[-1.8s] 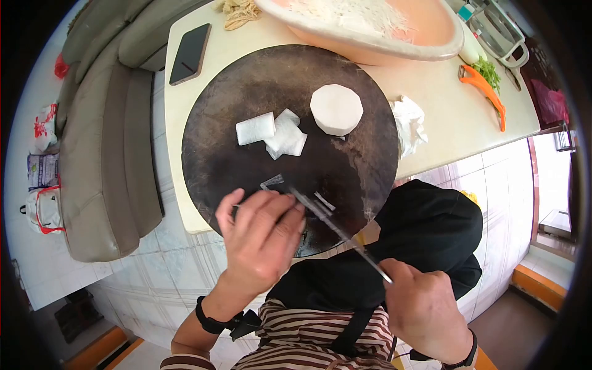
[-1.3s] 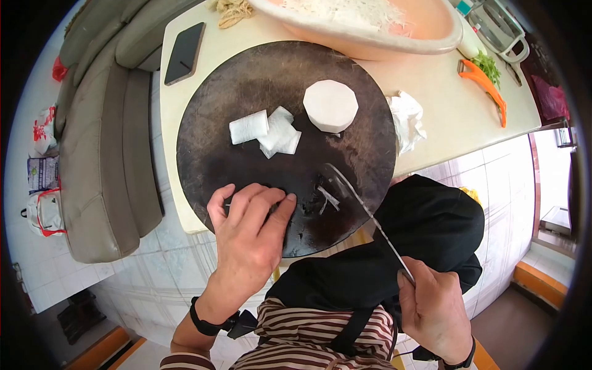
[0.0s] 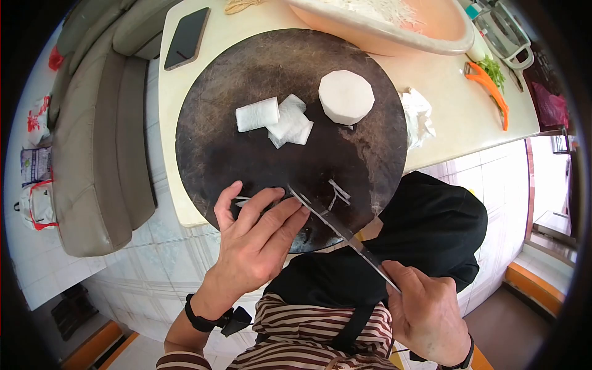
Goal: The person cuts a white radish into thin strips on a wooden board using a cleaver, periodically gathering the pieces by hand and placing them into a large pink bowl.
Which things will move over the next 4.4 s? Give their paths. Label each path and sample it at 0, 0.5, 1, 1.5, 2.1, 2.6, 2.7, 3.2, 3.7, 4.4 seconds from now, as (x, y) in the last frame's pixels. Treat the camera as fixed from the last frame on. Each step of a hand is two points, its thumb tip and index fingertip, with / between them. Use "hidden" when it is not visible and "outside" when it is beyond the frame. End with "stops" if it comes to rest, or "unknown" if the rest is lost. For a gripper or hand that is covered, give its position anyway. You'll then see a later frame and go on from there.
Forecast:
steel cleaver: (344, 237) (334, 237) (331, 235) (329, 211) (308, 221) (335, 243) (342, 241) (373, 221) (359, 248) (344, 254)
thin translucent radish slice: hidden hidden hidden hidden hidden (277, 206) (284, 208) (324, 220) (319, 221) hidden
left hand: (288, 232)/(298, 214) (287, 233)/(289, 225) (285, 230)/(292, 221) (284, 232)/(295, 217) (282, 233)/(293, 216) (268, 235)/(273, 222) (271, 233)/(278, 221) (300, 235)/(311, 219) (293, 246)/(302, 226) (287, 255)/(291, 241)
right hand: (392, 288)/(388, 269) (402, 292)/(394, 261) (395, 293)/(388, 264) (387, 276)/(381, 251) (374, 283)/(371, 265) (380, 296)/(374, 283) (383, 297)/(378, 284) (402, 278)/(401, 270) (407, 294)/(401, 277) (406, 297)/(405, 272)

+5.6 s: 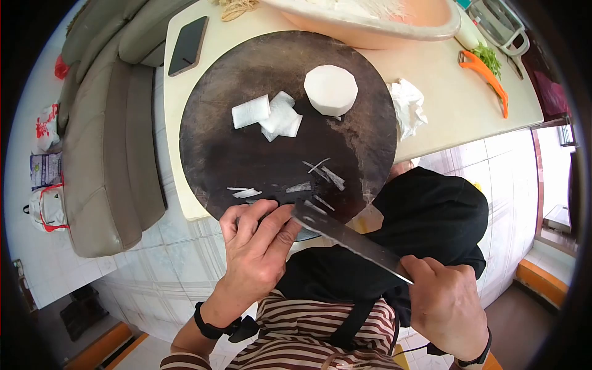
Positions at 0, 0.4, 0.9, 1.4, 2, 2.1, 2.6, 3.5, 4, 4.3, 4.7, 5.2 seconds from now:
steel cleaver: (350, 240) (354, 251) (371, 220) (363, 236) (336, 239) (330, 235) (345, 236) (368, 208) (363, 223) (355, 243) (347, 252) (311, 224)
thin translucent radish slice: (299, 188) (299, 188) (308, 182) (299, 205) (304, 204) hidden hidden hidden hidden hidden hidden hidden
thin translucent radish slice: hidden hidden hidden hidden hidden hidden hidden (253, 192) (309, 211) stops
left hand: (287, 236)/(291, 222) (273, 207)/(287, 187) (284, 202)/(295, 186) (283, 232)/(298, 211) (285, 245)/(290, 228) (284, 245)/(292, 225) (268, 234)/(275, 213) (240, 202)/(243, 196) (288, 228)/(300, 211) (290, 237)/(303, 217) (292, 240)/(302, 223) (292, 239)/(299, 224)
right hand: (416, 289)/(406, 267) (410, 297)/(402, 280) (417, 269)/(413, 259) (414, 281)/(407, 267) (409, 284)/(396, 256) (402, 281)/(391, 258) (409, 286)/(397, 264) (409, 267)/(406, 249) (412, 268)/(408, 259) (404, 283)/(399, 275) (397, 301)/(389, 279) (359, 287)/(358, 264)

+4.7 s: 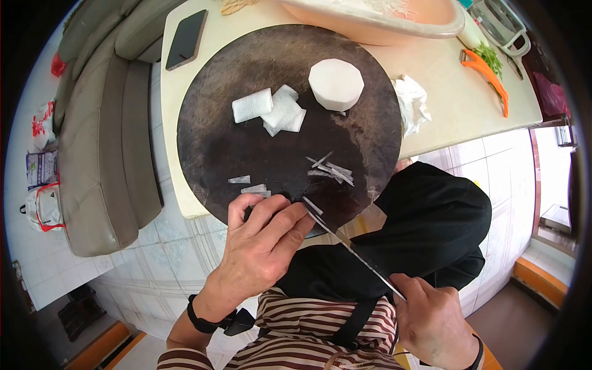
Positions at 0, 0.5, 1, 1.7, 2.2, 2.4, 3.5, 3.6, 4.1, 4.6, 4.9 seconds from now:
steel cleaver: (352, 250) (315, 222) (353, 231) (352, 235) (349, 242) (349, 244) (347, 192) (340, 207) (366, 181) (363, 183) (362, 198)
thin translucent radish slice: hidden hidden hidden hidden hidden hidden (256, 190) (256, 190) (257, 189) (295, 195) (331, 209)
left hand: (295, 239)/(305, 220) (295, 237)/(302, 222) (297, 232)/(309, 214) (301, 227)/(307, 217) (301, 226)/(309, 215) (301, 226)/(309, 216) (259, 208)/(255, 196) (229, 204)/(226, 190) (242, 199)/(245, 186) (270, 201)/(281, 184) (304, 222)/(317, 208)
right hand: (402, 299)/(394, 277) (364, 286)/(363, 263) (378, 296)/(378, 284) (370, 303)/(372, 300) (366, 308)/(369, 307) (362, 311)/(364, 315) (379, 267)/(385, 275) (371, 279)/(378, 288) (384, 256)/(394, 263) (386, 255)/(389, 265) (387, 269)/(391, 276)

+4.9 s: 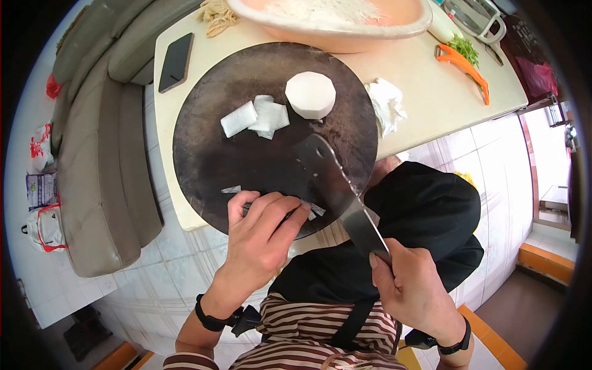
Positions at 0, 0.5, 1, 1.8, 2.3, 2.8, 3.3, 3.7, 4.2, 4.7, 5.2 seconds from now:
steel cleaver: (344, 196) (338, 224) (335, 240) (317, 220) (332, 234) (320, 211) (316, 237) (309, 240) (302, 228) (287, 217) (341, 166)
thin translucent radish slice: (315, 209) (315, 208) (319, 207) (318, 204) (313, 206) (303, 213) (304, 213) (304, 212) (303, 213) (303, 213) hidden
left hand: (292, 224)/(302, 209) (299, 235)/(306, 216) (297, 240)/(302, 227) (296, 240)/(305, 223) (296, 240)/(304, 224) (297, 240)/(305, 220) (293, 244)/(294, 233) (290, 248)/(291, 240) (294, 244)/(295, 233) (292, 243)/(295, 231) (305, 220)/(312, 196)
right hand: (374, 261)/(380, 268) (381, 286)/(377, 265) (397, 286)/(390, 265) (381, 275)/(375, 251) (398, 281)/(387, 264) (378, 275)/(373, 255) (379, 290)/(370, 267) (362, 285)/(361, 267) (369, 290)/(368, 273) (354, 279)/(354, 264) (381, 234)/(393, 243)

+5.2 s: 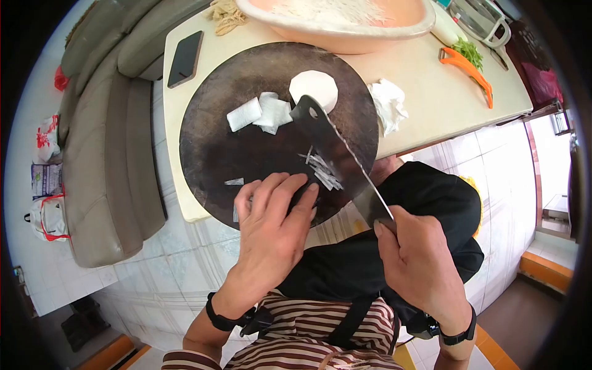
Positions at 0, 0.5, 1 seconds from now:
steel cleaver: (340, 161) (345, 166) (335, 180)
left hand: (304, 213)/(312, 189) (212, 202)/(206, 192) (228, 186)/(231, 177)
right hand: (378, 229)/(390, 238) (378, 233)/(384, 232) (367, 251)/(369, 240)

